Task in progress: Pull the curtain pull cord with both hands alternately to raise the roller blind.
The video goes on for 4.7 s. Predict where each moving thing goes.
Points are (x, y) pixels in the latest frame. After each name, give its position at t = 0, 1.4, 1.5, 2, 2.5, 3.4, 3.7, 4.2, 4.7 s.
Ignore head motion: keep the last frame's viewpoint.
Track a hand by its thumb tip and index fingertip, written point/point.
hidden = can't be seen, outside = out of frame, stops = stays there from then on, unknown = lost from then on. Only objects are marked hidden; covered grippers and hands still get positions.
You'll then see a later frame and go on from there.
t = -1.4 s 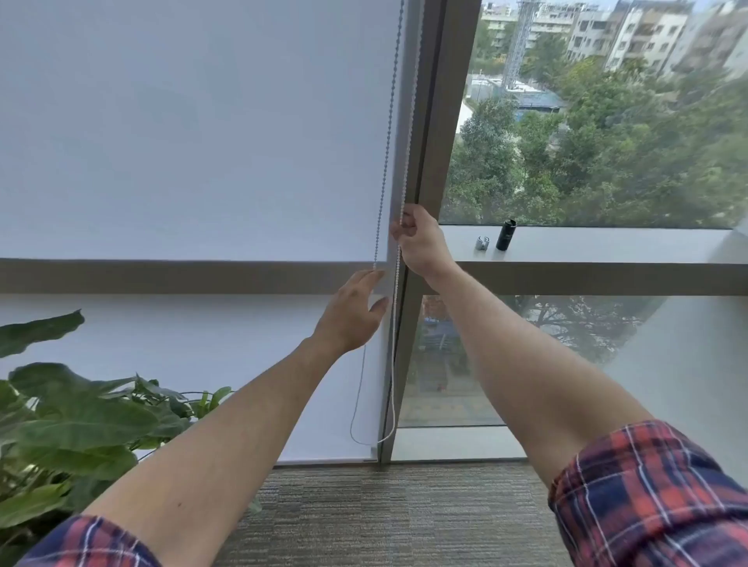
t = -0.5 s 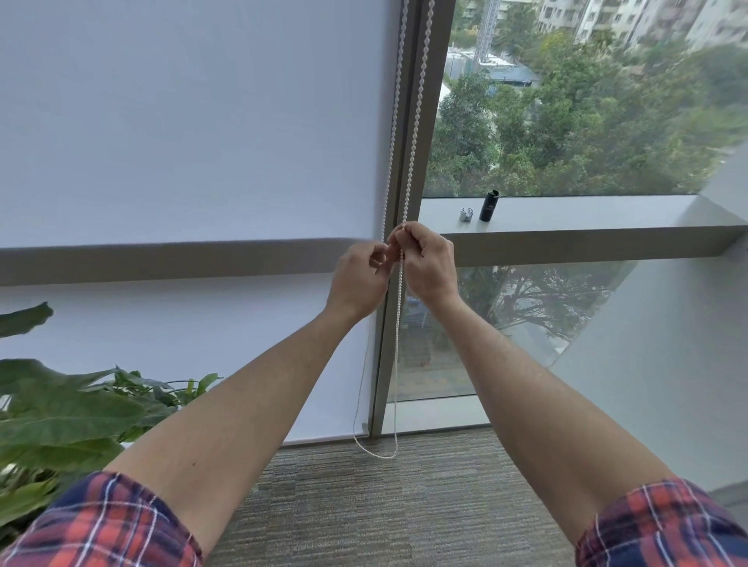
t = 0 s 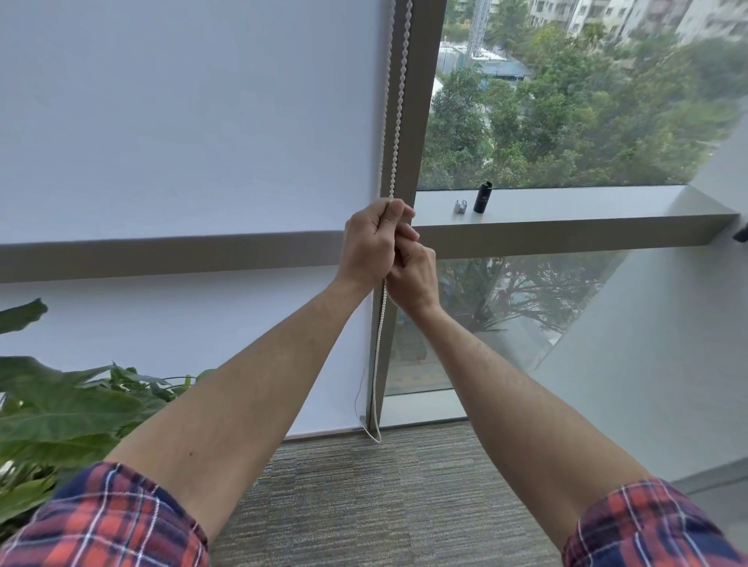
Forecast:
white beaded pull cord loop: (390, 205) (391, 231) (392, 229) (406, 222) (399, 219) (388, 217) (385, 227) (407, 221) (399, 227)
wide white roller blind: (189, 216) (192, 211) (195, 209) (197, 205) (198, 193) (186, 195) (186, 205) (187, 198) (180, 192)
left hand: (395, 202)/(411, 217) (391, 263)/(402, 280) (392, 265)/(406, 280) (388, 312)/(392, 320) (392, 198)/(416, 190) (387, 231)/(396, 250) (384, 257)/(391, 273) (398, 299)/(402, 317) (409, 141)/(436, 156)
right hand: (389, 251)/(378, 260) (395, 155)/(383, 182) (395, 157)/(383, 185) (403, 222)/(394, 248) (394, 243)/(384, 262) (425, 168)/(383, 186) (394, 149)/(379, 191) (402, 224)/(394, 263) (391, 245)/(391, 282)

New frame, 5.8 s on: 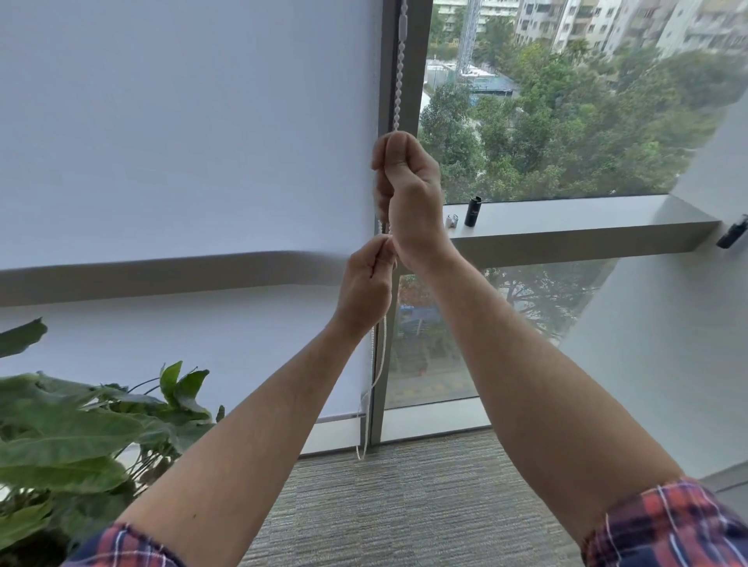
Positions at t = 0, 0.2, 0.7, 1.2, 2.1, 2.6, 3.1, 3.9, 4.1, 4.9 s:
white beaded pull cord loop: (388, 231) (394, 240) (394, 229) (390, 225) (397, 245) (402, 232) (404, 238) (389, 246) (392, 249) (395, 224)
wide white roller blind: (187, 214) (190, 211) (191, 201) (186, 195) (187, 199) (178, 192) (182, 195) (188, 181) (182, 185) (183, 164)
left hand: (392, 243)/(400, 266) (394, 254)/(401, 276) (359, 185)/(384, 191) (389, 176)/(406, 205) (394, 269)/(404, 287) (380, 286)/(405, 301) (409, 194)/(430, 223) (387, 284)/(396, 306) (392, 285)/(403, 307) (396, 180)/(421, 199)
right hand: (395, 143)/(380, 169) (398, 158)/(386, 187) (396, 178)/(382, 206) (376, 268)/(374, 286) (394, 157)/(380, 184) (393, 242)/(385, 270) (390, 283)/(391, 307) (399, 160)/(369, 173) (394, 171)/(379, 194) (385, 273)/(377, 293)

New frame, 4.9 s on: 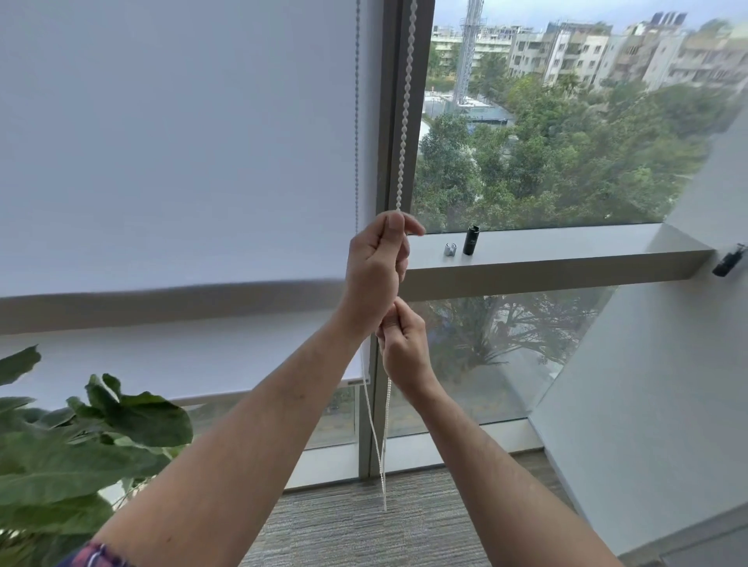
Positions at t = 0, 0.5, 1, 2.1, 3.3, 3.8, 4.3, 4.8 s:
white beaded pull cord loop: (394, 257) (378, 257) (393, 253) (391, 243) (394, 237) (392, 234) (390, 249) (394, 242)
wide white roller blind: (187, 201) (185, 194) (176, 184) (173, 165) (162, 141) (168, 135) (166, 121) (150, 98)
left hand: (395, 216)/(420, 234) (378, 277)/(391, 294) (392, 328)/(406, 347) (392, 246)/(404, 274) (373, 226)/(405, 234) (393, 214)/(404, 247) (390, 280)/(397, 308) (369, 312)/(393, 325)
right hand: (384, 304)/(376, 326) (412, 242)/(380, 246) (394, 215)/(380, 242) (386, 306)/(372, 323) (389, 246)/(379, 271) (385, 303)/(380, 329) (411, 158)/(371, 168) (395, 215)/(380, 244)

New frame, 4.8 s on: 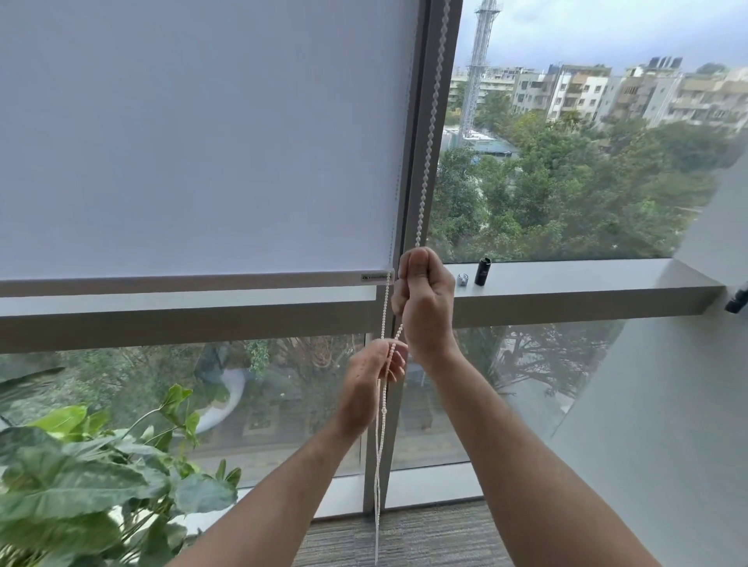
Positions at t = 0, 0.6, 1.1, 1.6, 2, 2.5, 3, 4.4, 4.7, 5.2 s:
white beaded pull cord loop: (415, 275) (421, 225) (423, 208) (431, 125) (454, 43) (452, 74) outside outside outside outside
wide white roller blind: (202, 144) (192, 83) outside outside outside outside outside hidden hidden hidden
left hand: (387, 341)/(409, 354) (417, 214)/(435, 240) (416, 271)/(430, 295) (410, 3)/(453, 37) outside/(482, 34) (444, 151)/(456, 190) outside outside outside outside
right hand: (416, 250)/(401, 277) (403, 299)/(398, 323) (437, 60)/(409, 75) (417, 184)/(402, 223) (456, 157)/(424, 175) outside outside outside outside outside

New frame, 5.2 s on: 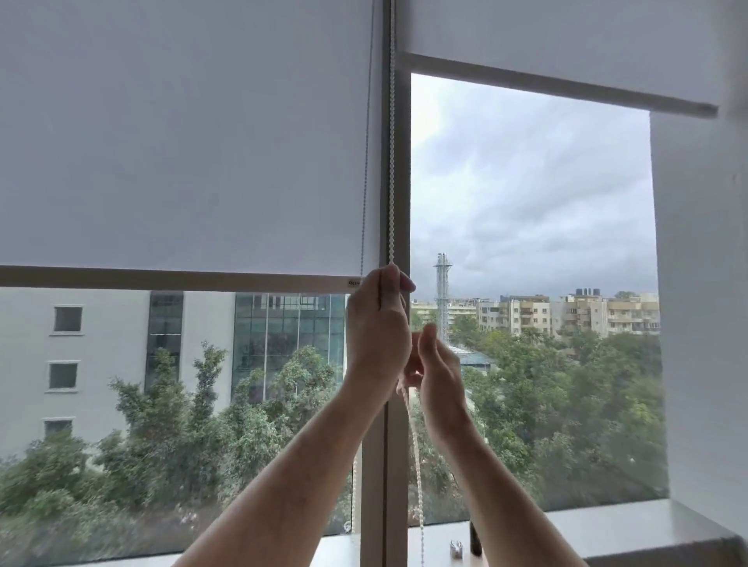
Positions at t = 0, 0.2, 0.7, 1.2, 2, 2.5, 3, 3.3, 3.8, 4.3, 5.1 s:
white beaded pull cord loop: (392, 275) (400, 290) (401, 283) (389, 273) (395, 252) (390, 252) (389, 250) (395, 221) (403, 245) (398, 215) (398, 194)
wide white roller blind: (187, 144) (182, 126) (171, 110) (164, 50) outside (156, 8) outside outside outside outside outside
left hand: (388, 271)/(412, 292) (399, 326)/(423, 348) (363, 317)/(398, 337) (391, 160)/(418, 181) (390, 311)/(414, 333) (363, 272)/(393, 297) (388, 162)/(416, 180) (390, 184)/(414, 205) (399, 281)/(420, 303) (364, 222)/(398, 237) (392, 198)/(418, 198)
right hand: (422, 323)/(390, 355) (418, 252)/(389, 270) (405, 206)/(393, 222) (384, 321)/(374, 357) (413, 178)/(374, 192) (396, 188)/(380, 193) (386, 294)/(374, 324) (405, 280)/(374, 301) (406, 161)/(379, 171) (399, 210)/(383, 229) (399, 290)/(384, 299)

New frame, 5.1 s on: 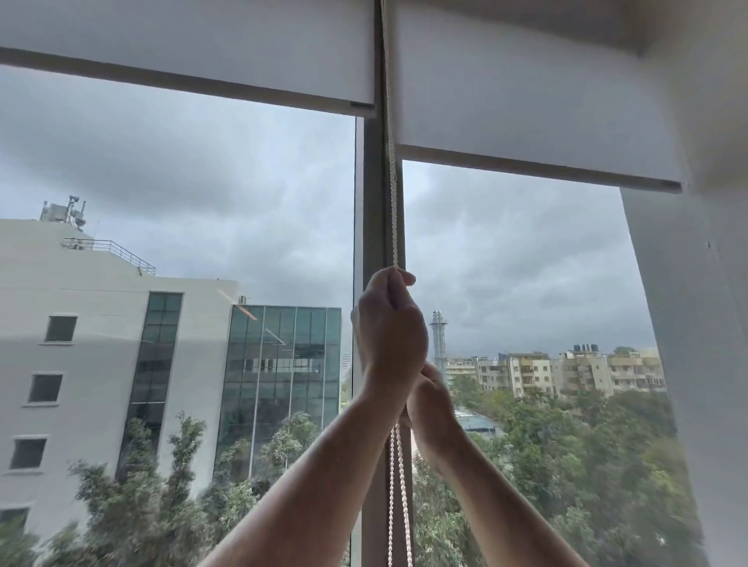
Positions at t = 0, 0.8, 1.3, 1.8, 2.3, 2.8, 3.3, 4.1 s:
white beaded pull cord loop: (395, 275) (396, 290) (393, 287) (376, 260) (384, 273) (383, 231) (382, 197) (384, 201)
wide white roller blind: (187, 46) (192, 35) (198, 12) (203, 4) outside outside outside outside
left hand: (389, 278)/(415, 278) (388, 358)/(408, 391) (392, 227)/(407, 244) (369, 240)/(394, 240) (379, 302)/(400, 318) (353, 273)/(378, 289) (381, 170)/(408, 177) (377, 216)/(396, 234)
right hand: (398, 368)/(383, 379) (396, 280)/(382, 279) (394, 335)/(384, 361) (406, 283)/(378, 304) (387, 196)/(364, 207) (383, 245)/(372, 255) (378, 261)/(370, 287) (391, 151)/(373, 139)

